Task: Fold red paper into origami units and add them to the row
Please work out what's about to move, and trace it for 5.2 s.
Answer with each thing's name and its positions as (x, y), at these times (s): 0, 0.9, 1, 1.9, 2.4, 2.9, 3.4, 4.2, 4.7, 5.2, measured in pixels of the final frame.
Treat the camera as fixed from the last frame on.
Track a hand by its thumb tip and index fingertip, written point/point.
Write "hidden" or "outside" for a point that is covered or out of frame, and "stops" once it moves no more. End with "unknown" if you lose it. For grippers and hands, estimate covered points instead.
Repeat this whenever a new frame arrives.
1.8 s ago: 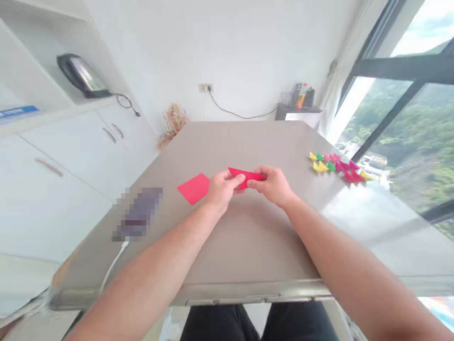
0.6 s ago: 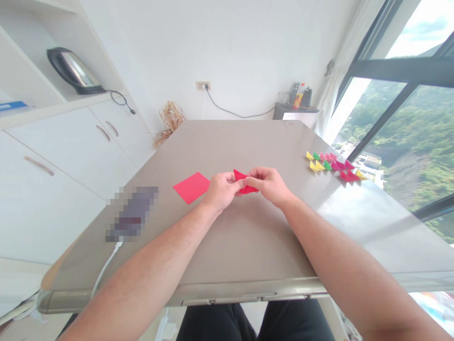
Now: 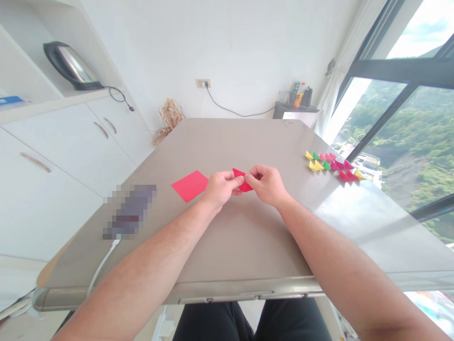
left hand: (248, 176)/(247, 180) (241, 171)/(237, 175) (240, 170)/(238, 175) (246, 174)/(243, 182) (248, 181)/(246, 189) (249, 176)/(249, 179) (245, 174)/(244, 175) stops
right hand: (248, 178)/(249, 183) (246, 176)/(248, 181) (246, 177)/(248, 182) (251, 174)/(254, 179) (253, 175)/(257, 178) (248, 175)/(247, 178) (249, 176)/(244, 169) (249, 177)/(245, 174) stops

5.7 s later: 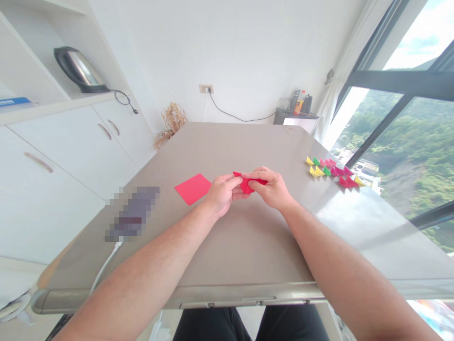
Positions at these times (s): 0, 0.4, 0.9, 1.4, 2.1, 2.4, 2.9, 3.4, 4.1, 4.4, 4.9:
left hand: (245, 178)/(249, 180) (240, 178)/(245, 180) (241, 175)/(246, 180) (240, 173)/(245, 180) (239, 171)/(243, 175) (242, 172)/(244, 177) (242, 170)/(244, 175) (240, 170)/(243, 175) (238, 168)/(240, 173) (241, 170)/(240, 174) (246, 176)/(244, 176)
right hand: (252, 183)/(242, 177) (253, 183)/(241, 183) (252, 183)/(241, 183) (252, 183)/(241, 182) (250, 182)/(248, 170) (254, 181)/(253, 173) (256, 177)/(254, 176) (258, 178)/(255, 176) (251, 172)/(253, 173) (252, 175)/(254, 176) (249, 176)/(252, 180)

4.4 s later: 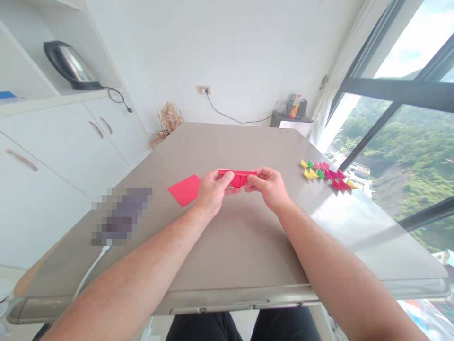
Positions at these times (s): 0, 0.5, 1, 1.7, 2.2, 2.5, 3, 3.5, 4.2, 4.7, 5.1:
left hand: (236, 171)/(236, 175) (242, 178)/(239, 178) (244, 179)/(242, 179) (241, 176)/(237, 179) (240, 176)/(237, 178) (243, 178)/(239, 181) (241, 177)/(237, 179) (243, 178)/(241, 181) (230, 170)/(236, 174) (234, 170)/(237, 169) (234, 178)/(235, 169)
right hand: (247, 177)/(250, 178) (244, 178)/(247, 182) (246, 180)/(248, 182) (245, 181)/(250, 184) (246, 180)/(248, 184) (245, 183)/(248, 187) (245, 183)/(247, 187) (244, 184)/(246, 188) (248, 180)/(251, 185) (244, 172)/(244, 180) (248, 180)/(244, 178)

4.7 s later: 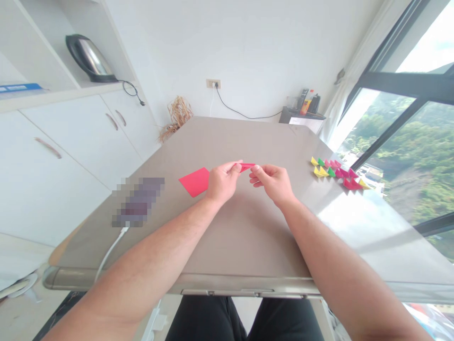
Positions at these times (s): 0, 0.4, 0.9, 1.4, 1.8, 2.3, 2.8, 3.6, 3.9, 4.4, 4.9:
folded red origami paper: (247, 167) (248, 170) (248, 180) stops
left hand: (243, 164)/(245, 162) (242, 172)/(244, 162) (247, 173)/(243, 171) (245, 171)/(243, 169) (244, 170)/(242, 168) (242, 173)/(241, 170) (248, 173)/(243, 172) (250, 177)/(246, 177) (253, 178)/(249, 178) (249, 178)/(246, 179) (246, 178)/(244, 178)
right hand: (253, 166)/(252, 174) (255, 174)/(252, 172) (254, 177)/(254, 178) (257, 173)/(251, 170) (258, 174)/(254, 167) (260, 177)/(255, 173) (257, 173)/(253, 170) (251, 178)/(251, 179) (251, 179)/(252, 180) (253, 179)/(253, 181) (255, 178)/(257, 180)

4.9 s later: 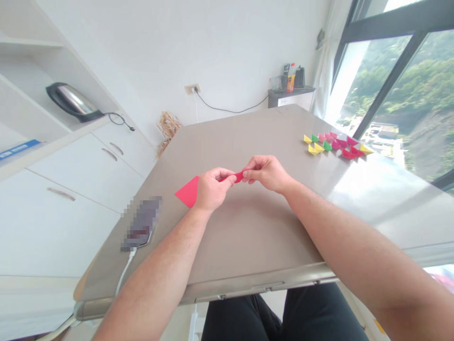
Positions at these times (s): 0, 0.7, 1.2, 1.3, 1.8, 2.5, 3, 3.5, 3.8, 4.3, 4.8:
folded red origami paper: (239, 176) (239, 177) (238, 177) (238, 177) (239, 176) (240, 178) (242, 178) (238, 178) (239, 178) (233, 172) (227, 169)
left hand: (236, 176)/(235, 177) (238, 177)/(237, 178) (239, 177)/(237, 177) (239, 177)/(238, 178) (238, 176)/(237, 177) (238, 176)/(236, 177) (239, 176)/(238, 177) (232, 174)/(232, 178) (237, 176)/(236, 178) (224, 166)/(224, 170) (232, 166)/(229, 162)
right hand: (243, 175)/(246, 176) (244, 176)/(245, 176) (243, 174)/(243, 177) (243, 175)/(243, 178) (241, 177)/(240, 179) (241, 176)/(243, 181) (242, 176)/(243, 180) (244, 175)/(243, 179) (242, 175)/(241, 179) (245, 170)/(246, 175) (238, 178)/(234, 179)

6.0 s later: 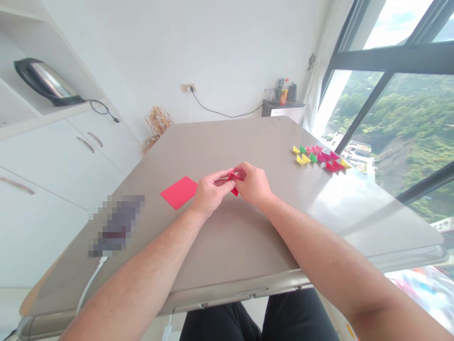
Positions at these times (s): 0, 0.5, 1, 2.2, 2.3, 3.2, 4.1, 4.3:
folded red origami paper: (234, 182) (229, 181) (229, 180) (231, 188) (232, 188) (225, 178) (231, 179) (232, 180)
left hand: (237, 182)/(236, 171) (231, 180)/(231, 170) (225, 174)/(230, 169) (231, 175)/(236, 179) (232, 176)/(236, 178) (224, 170)/(229, 174) (230, 171)/(235, 174) (232, 172)/(236, 177)

